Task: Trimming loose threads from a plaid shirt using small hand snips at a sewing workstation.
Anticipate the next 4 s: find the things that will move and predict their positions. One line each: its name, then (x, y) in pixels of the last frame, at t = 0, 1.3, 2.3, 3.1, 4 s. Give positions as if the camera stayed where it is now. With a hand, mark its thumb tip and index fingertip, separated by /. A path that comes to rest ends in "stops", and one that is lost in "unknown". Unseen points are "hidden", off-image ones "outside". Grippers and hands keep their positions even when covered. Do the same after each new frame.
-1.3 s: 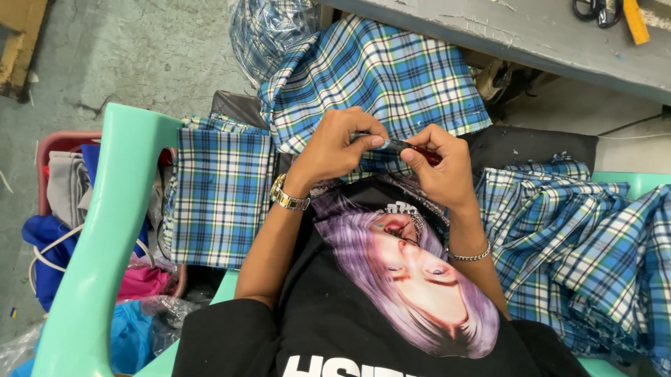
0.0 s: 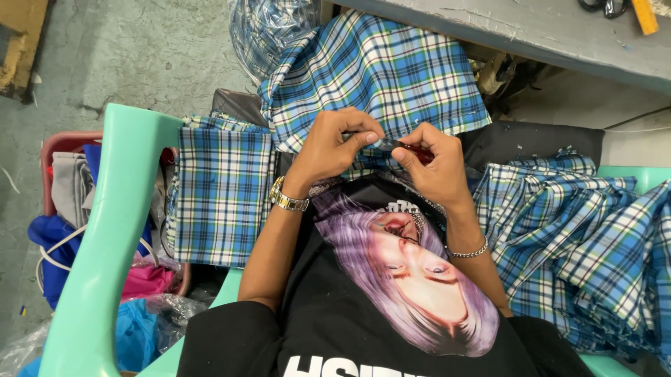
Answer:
left hand: (380, 135)/(385, 137) (381, 137)/(389, 117) (380, 144)/(388, 117) (381, 148)/(380, 139) (382, 142)/(382, 136)

